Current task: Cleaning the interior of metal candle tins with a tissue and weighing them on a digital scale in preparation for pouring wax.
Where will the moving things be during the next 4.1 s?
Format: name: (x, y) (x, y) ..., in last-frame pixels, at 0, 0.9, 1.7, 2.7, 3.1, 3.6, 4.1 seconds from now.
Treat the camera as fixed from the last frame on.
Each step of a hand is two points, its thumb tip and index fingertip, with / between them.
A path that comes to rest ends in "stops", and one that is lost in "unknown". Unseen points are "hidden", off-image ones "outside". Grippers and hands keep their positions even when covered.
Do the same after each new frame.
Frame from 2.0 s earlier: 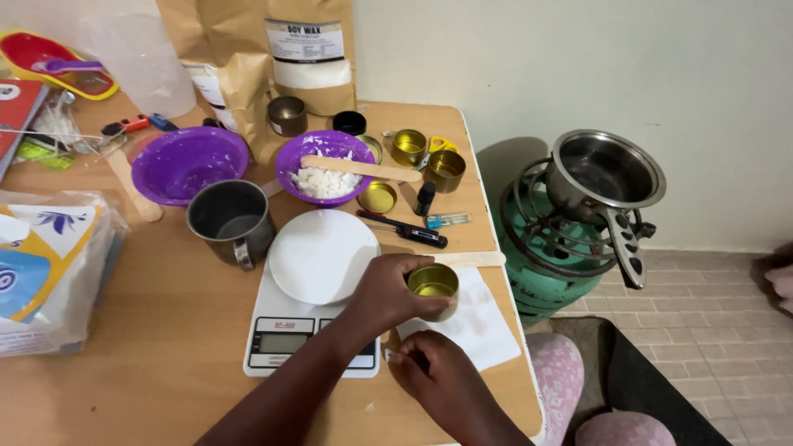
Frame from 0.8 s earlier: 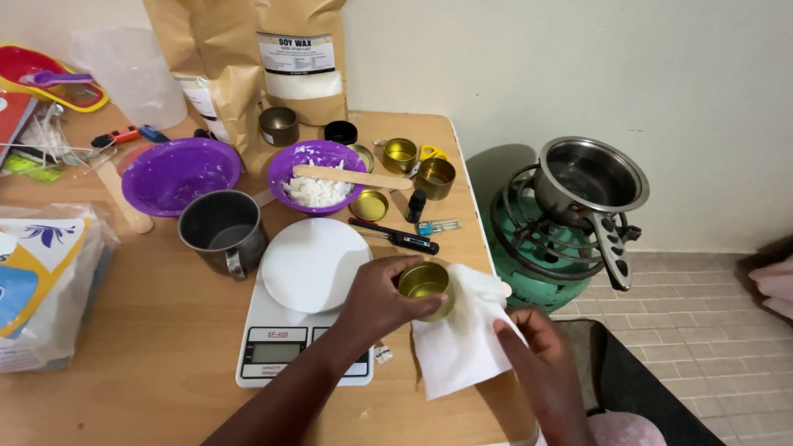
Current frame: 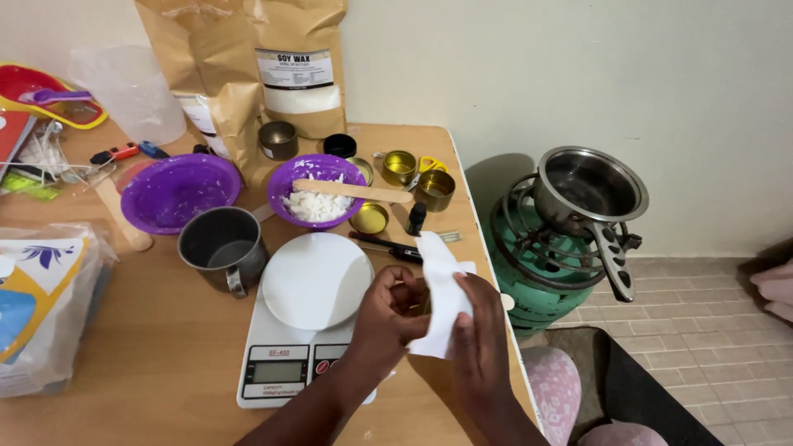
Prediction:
gold metal candle tin: (419, 301) (468, 311) (455, 297) (464, 302) (468, 321) (485, 310) (481, 307)
white paper tissue: (440, 297) (473, 320) (456, 307) (484, 315) (466, 341) (477, 343) (462, 329)
left hand: (439, 318)/(411, 287) (478, 389)/(463, 262) (479, 335)/(456, 285) (468, 334)/(459, 318) (442, 326)/(458, 345) (456, 327)/(435, 250) (438, 307)/(440, 315)
right hand: (468, 319)/(459, 279) (494, 362)/(464, 342) (497, 306)/(482, 266) (437, 320)/(478, 279) (497, 300)/(471, 286) (524, 294)/(476, 277) (506, 310)/(493, 275)

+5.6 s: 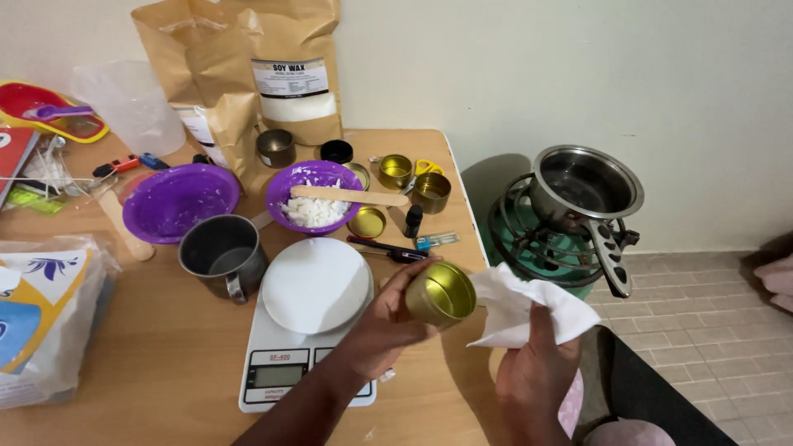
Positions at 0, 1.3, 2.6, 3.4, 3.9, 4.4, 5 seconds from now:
gold metal candle tin: (441, 295) (413, 317) (404, 303) (412, 310) (427, 333) (415, 315) (430, 342)
white paper tissue: (530, 310) (436, 328) (448, 325) (491, 301) (483, 327) (492, 339) (493, 323)
left hand: (436, 332)/(434, 262) (415, 281)/(443, 302) (389, 269)/(422, 270) (395, 270)/(437, 285) (422, 289)/(457, 311) (402, 271)/(439, 291) (432, 298)/(467, 321)
right hand: (536, 302)/(552, 289) (429, 390)/(412, 332) (448, 348)/(439, 352) (495, 330)/(490, 309) (494, 323)/(487, 301) (543, 327)/(526, 310) (507, 329)/(505, 307)

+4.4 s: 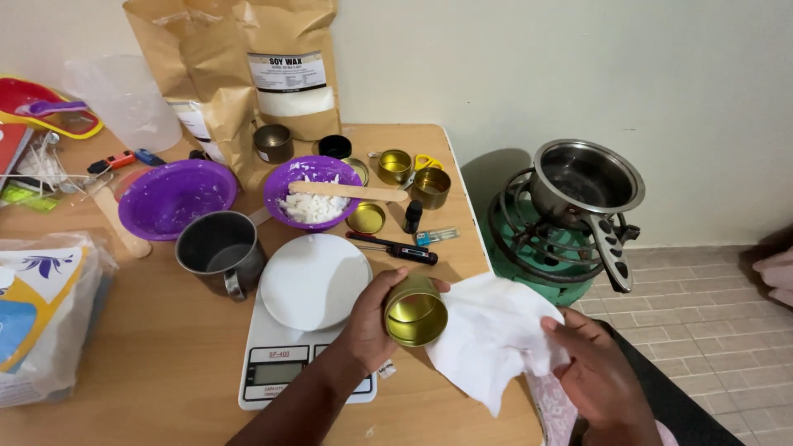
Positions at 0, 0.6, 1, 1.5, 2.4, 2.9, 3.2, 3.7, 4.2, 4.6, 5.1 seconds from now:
gold metal candle tin: (415, 312) (430, 339) (428, 337) (433, 318) (432, 316) (414, 313) (409, 309) (412, 304) (408, 315) (403, 308) (414, 304)
white paper tissue: (493, 334) (493, 319) (481, 317) (532, 288) (431, 321) (419, 358) (408, 340) (419, 305) (410, 363) (399, 346) (406, 332)
left hand: (402, 267)/(440, 287) (432, 294)/(468, 317) (429, 291)/(460, 321) (418, 280)/(457, 300) (417, 287)/(434, 311) (399, 287)/(420, 297) (384, 279)/(423, 292) (393, 277)/(393, 304) (387, 288)/(414, 294) (382, 278)/(423, 288) (386, 280)/(421, 289)
right hand: (544, 323)/(526, 305) (508, 324)/(506, 303) (506, 318)/(517, 285) (532, 349)/(526, 314) (415, 394)/(428, 321) (411, 367)/(419, 361) (411, 398)/(396, 322) (401, 378)/(414, 303) (405, 383)/(416, 362) (415, 392)/(388, 311) (401, 383)/(408, 286)

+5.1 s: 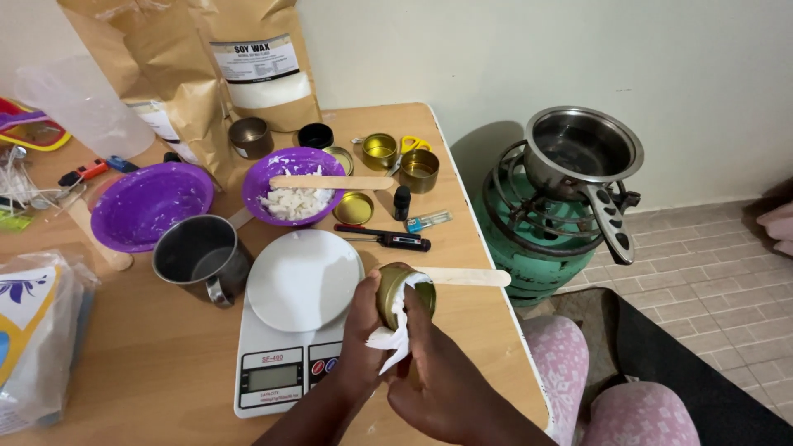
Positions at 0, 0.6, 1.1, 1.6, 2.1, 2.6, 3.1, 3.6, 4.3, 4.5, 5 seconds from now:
gold metal candle tin: (405, 295) (391, 293) (365, 282) (370, 283) (399, 301) (389, 286) (387, 297) (402, 302) (391, 302) (425, 289) (453, 328)
white paper tissue: (396, 326) (383, 337) (401, 303) (501, 285) (446, 280) (404, 278) (387, 337) (430, 300) (424, 322) (455, 287) (465, 287)
left hand: (373, 272)/(411, 279) (370, 277)/(400, 277) (335, 258)/(380, 249) (338, 254)/(382, 245) (379, 278)/(404, 274) (363, 266)/(399, 265) (352, 276)/(395, 272) (380, 269)/(411, 275) (376, 324)/(389, 269) (425, 324)/(416, 288) (429, 319)/(421, 319)
right hand: (395, 379)/(396, 278) (383, 367)/(386, 297) (409, 322)/(402, 312) (532, 285)/(546, 269) (416, 332)/(413, 328) (378, 355)/(387, 296) (391, 377)/(382, 302) (438, 340)/(409, 299) (444, 342)/(400, 313) (460, 306)/(462, 298) (479, 298)/(483, 314)

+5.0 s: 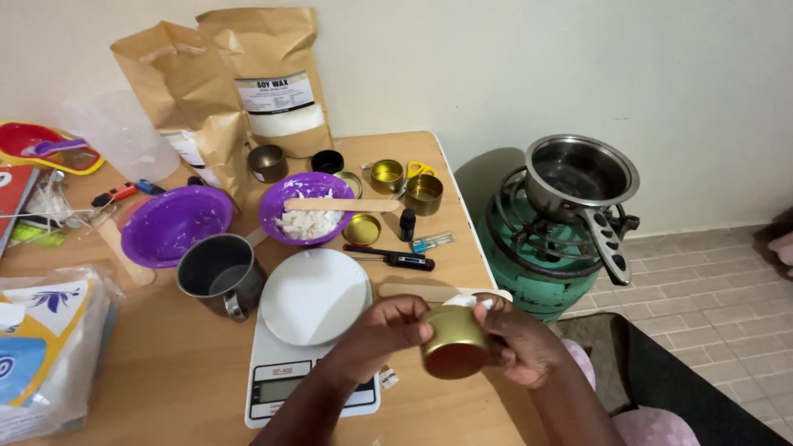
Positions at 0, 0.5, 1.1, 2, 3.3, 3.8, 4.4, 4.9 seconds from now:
gold metal candle tin: (454, 341) (435, 304) (402, 278) (408, 269) (418, 276) (411, 266) (394, 272) (433, 289)
white paper tissue: (466, 302) (467, 276) (426, 270) (403, 281) (438, 312) (434, 287) (417, 301) (417, 301)
left hand: (431, 331)/(423, 331) (427, 321)/(422, 309) (418, 294)/(423, 277) (392, 313)/(401, 311) (402, 315)/(420, 298) (405, 285)/(419, 296) (379, 271)/(390, 280) (440, 329)/(416, 260)
right hand: (478, 312)/(483, 329) (475, 273)/(472, 274) (412, 311)/(402, 294) (389, 311)/(364, 283) (437, 285)/(425, 294) (438, 280)/(432, 276) (427, 288)/(432, 263) (426, 315)/(459, 269)

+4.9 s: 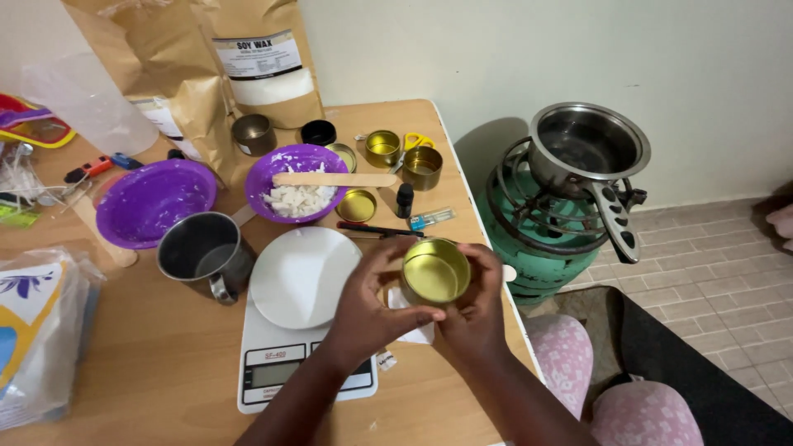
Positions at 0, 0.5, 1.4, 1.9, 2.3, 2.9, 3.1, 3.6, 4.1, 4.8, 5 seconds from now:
gold metal candle tin: (436, 273) (419, 274) (390, 284) (390, 282) (395, 295) (398, 297) (397, 298) (375, 292) (387, 290) (378, 282) (383, 284)
white paper tissue: (413, 320) (415, 304) (418, 277) (379, 314) (390, 330) (389, 323) (387, 326) (375, 306) (387, 279) (378, 271) (396, 281)
left hand: (443, 316)/(417, 242) (423, 318)/(398, 234) (378, 248)/(402, 257) (371, 248)/(403, 262) (378, 257)/(406, 268) (383, 257)/(411, 270) (383, 252)/(414, 269) (353, 251)/(384, 260) (359, 256)/(388, 263) (351, 250)/(381, 255) (358, 251)/(380, 259)
right hand: (429, 301)/(464, 251) (422, 290)/(433, 255) (398, 317)/(404, 280) (404, 337)/(390, 321) (424, 362)/(384, 333) (416, 361)/(384, 320) (407, 358)/(384, 324) (395, 373)/(361, 308) (389, 343)/(389, 288) (391, 327)/(375, 284) (388, 336)/(393, 342)

